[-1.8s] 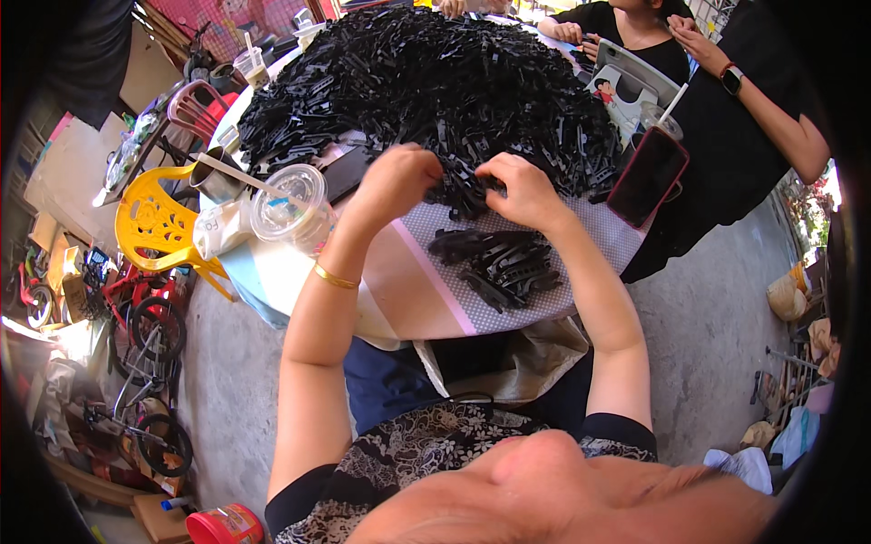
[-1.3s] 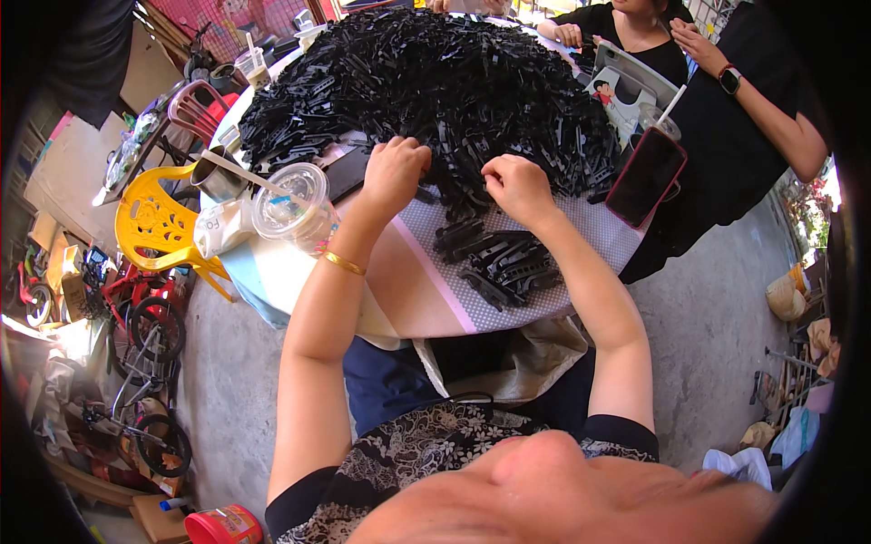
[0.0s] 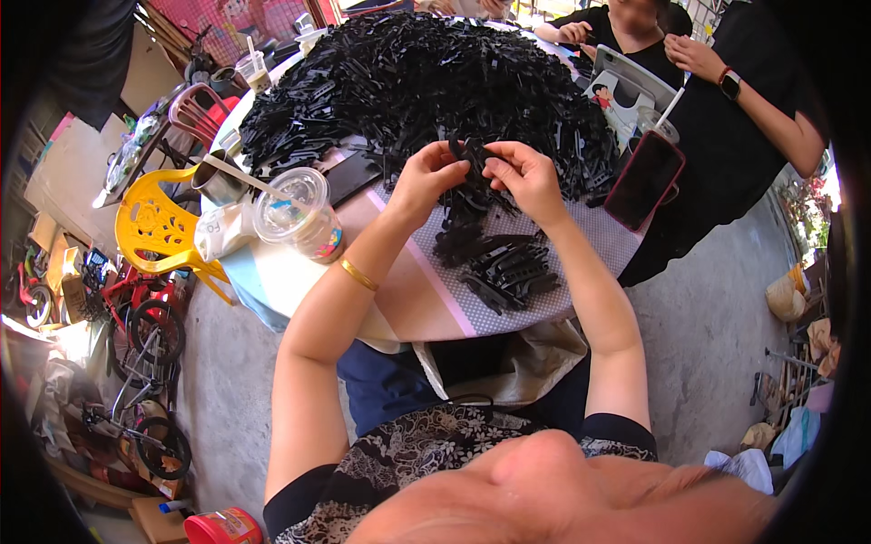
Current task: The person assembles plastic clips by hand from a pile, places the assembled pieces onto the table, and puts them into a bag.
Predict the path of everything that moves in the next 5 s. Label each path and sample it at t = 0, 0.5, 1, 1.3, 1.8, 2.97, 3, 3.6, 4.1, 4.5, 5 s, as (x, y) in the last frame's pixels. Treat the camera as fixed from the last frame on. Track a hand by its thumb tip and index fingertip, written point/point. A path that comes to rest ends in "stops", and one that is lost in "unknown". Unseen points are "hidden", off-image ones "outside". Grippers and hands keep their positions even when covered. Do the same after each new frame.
black plastic clip: hidden hidden hidden hidden hidden hidden hidden (466, 167) (477, 162) (480, 167) (483, 187)
left hand: (465, 163)/(467, 150) (467, 166)/(462, 147) (468, 168)/(471, 147) (465, 167)/(468, 146) (469, 169)/(473, 151) (457, 200)/(471, 191) (463, 203)/(477, 196) (461, 166)/(472, 152) (472, 169)/(475, 146) (468, 177)/(472, 155) (477, 201)/(486, 180)
right hand: (487, 163)/(484, 150) (484, 172)/(478, 156) (480, 178)/(485, 155) (481, 176)/(486, 149) (486, 174)/(490, 158) (499, 175)/(496, 159) (500, 171)/(498, 156) (480, 176)/(476, 164) (480, 179)/(485, 152) (483, 183)/(486, 162) (506, 150)/(495, 154)

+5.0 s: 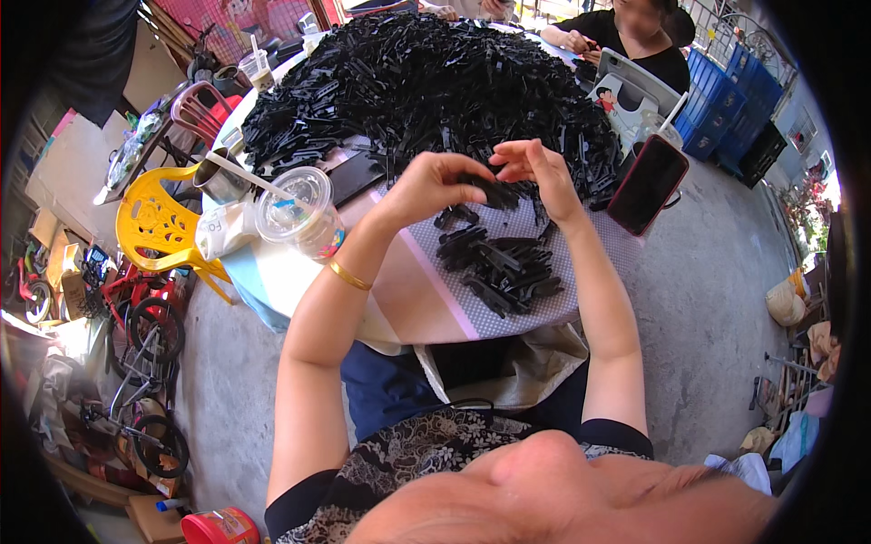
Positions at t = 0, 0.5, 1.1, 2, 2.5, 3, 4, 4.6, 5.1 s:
black plastic clip: hidden hidden hidden (481, 167) (481, 168) (488, 165) (486, 194) hidden hidden
left hand: (480, 203)/(489, 182) (473, 199)/(479, 189) (475, 202)/(484, 197) (468, 160)/(468, 152) (471, 161)/(476, 150) (472, 169)/(477, 147) (482, 209)/(489, 192) (476, 189)/(488, 166) (433, 139)/(434, 135)
right hand: (511, 153)/(500, 157) (493, 185)/(499, 176) (521, 177)/(523, 174) (499, 164)/(486, 151) (493, 169)/(488, 149) (489, 183)/(495, 152) (513, 151)/(503, 151) (487, 180)/(495, 163) (479, 189)/(480, 172)

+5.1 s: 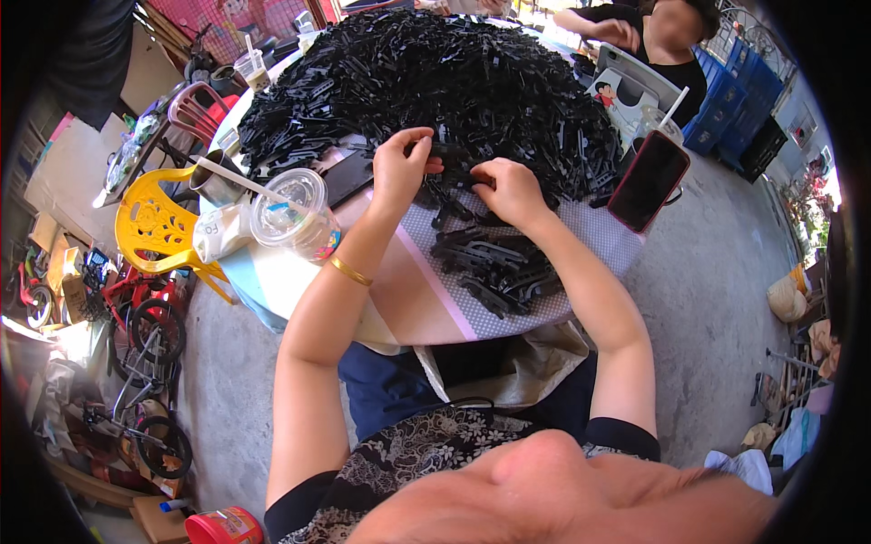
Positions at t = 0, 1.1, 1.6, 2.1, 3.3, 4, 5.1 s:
black plastic clip: hidden (474, 166) (488, 162) (498, 229) hidden hidden hidden
black plastic clip: hidden hidden hidden hidden (466, 144) (478, 156) (467, 223)
left hand: (429, 137)/(430, 133) (471, 165)/(472, 151) (468, 166)/(476, 145) (493, 241)/(506, 221) (458, 149)/(455, 138) (470, 162)/(469, 142) (455, 234)/(462, 207)
right hand: (476, 187)/(477, 170) (480, 176)/(481, 157) (487, 175)/(491, 151) (497, 166)/(498, 156) (481, 163)/(474, 149) (482, 167)/(488, 143) (497, 278)/(496, 186)

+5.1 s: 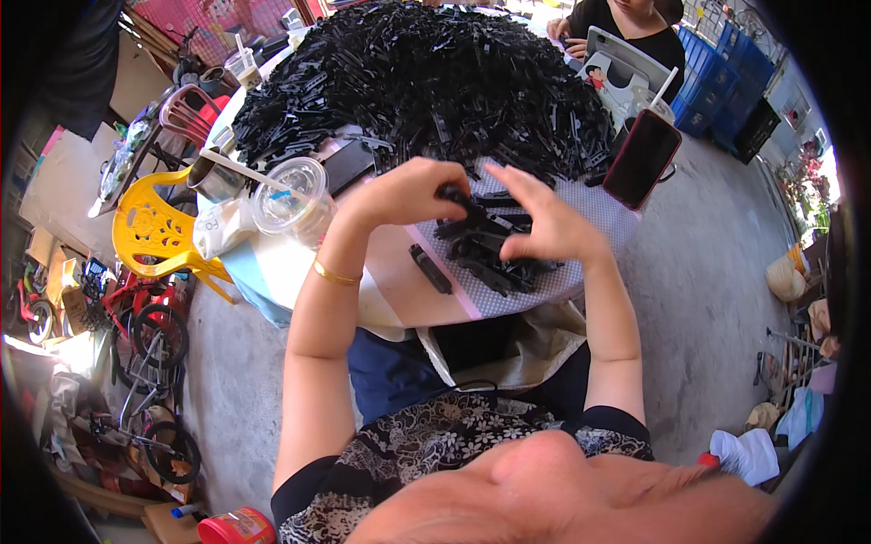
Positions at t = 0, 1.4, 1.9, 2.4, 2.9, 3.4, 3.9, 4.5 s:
bunch of assembled black clips: (493, 254) (490, 289) (509, 312) hidden hidden hidden hidden hidden
black plastic clip: hidden hidden hidden hidden hidden hidden (399, 129) (461, 155)
left hand: (454, 216)/(460, 190) (466, 325)/(485, 265) (487, 342)/(503, 322) (503, 375)/(515, 359) (399, 187)/(405, 175) (440, 159)/(421, 127) (410, 133)/(407, 119) (453, 159)/(454, 158)
right hand: (499, 257)/(492, 168) (509, 347)/(499, 342) (521, 358)/(522, 343) (510, 261)/(511, 243) (501, 348)/(500, 339) (474, 234)/(467, 216) (456, 200)/(456, 192) (471, 166)/(466, 154)

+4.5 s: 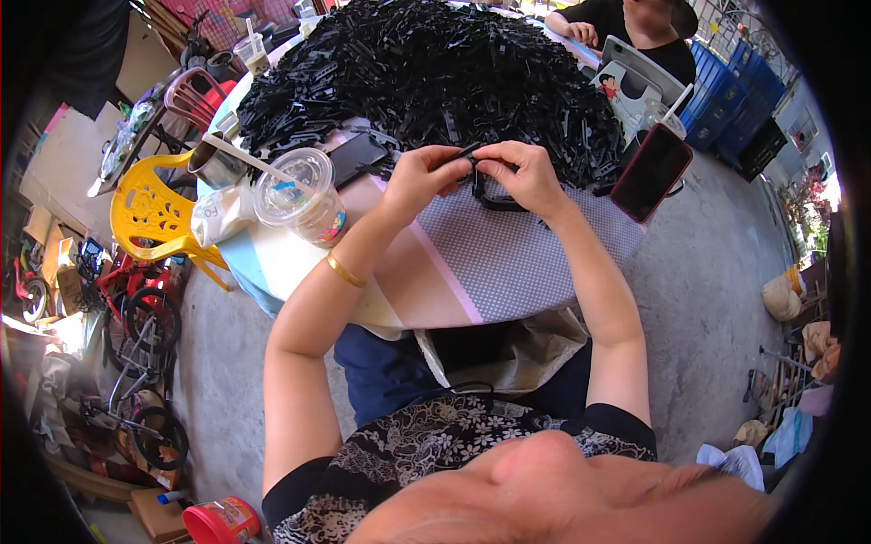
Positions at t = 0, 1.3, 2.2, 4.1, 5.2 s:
black plastic clip: (470, 155) (486, 221) (492, 257) stops
black plastic clip: hidden hidden (474, 160) (478, 168) (476, 182)
left hand: (462, 159)/(462, 158) (482, 230)/(491, 208) (472, 160)/(464, 141) (454, 154)/(464, 154) (468, 190)/(470, 175)
right hand: (480, 167)/(476, 155) (546, 195)/(544, 168) (477, 174)/(479, 151) (475, 170)/(467, 145) (493, 149)/(487, 148)

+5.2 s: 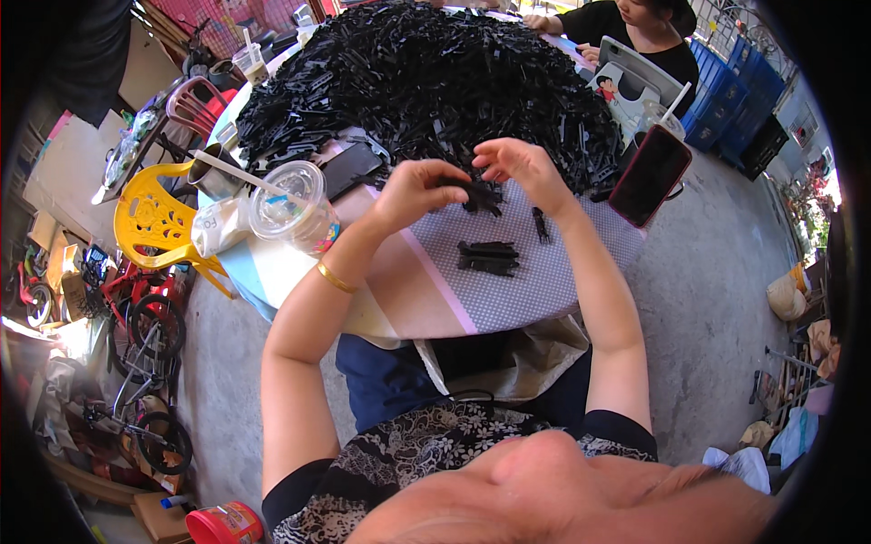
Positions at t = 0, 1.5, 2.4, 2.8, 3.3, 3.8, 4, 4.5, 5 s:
black plastic clip: (471, 190) (487, 240) stops
black plastic clip: hidden (455, 151) (470, 157) (477, 159) (476, 159) (487, 227) (488, 236) stops
left hand: (464, 198)/(466, 184) (435, 145)/(446, 157) (466, 161)/(461, 161) (467, 167)/(462, 153) (467, 169)/(469, 151) (484, 236)/(488, 212) (470, 167)/(473, 158) (435, 154)/(440, 143) (446, 145)/(450, 138)
right hand: (488, 157)/(483, 155) (490, 182)/(493, 170) (488, 167)/(485, 157) (483, 170)/(489, 143) (485, 171)/(493, 155) (490, 177)/(493, 165) (491, 191)/(494, 177) (494, 159)/(492, 140) (493, 158)/(487, 139)

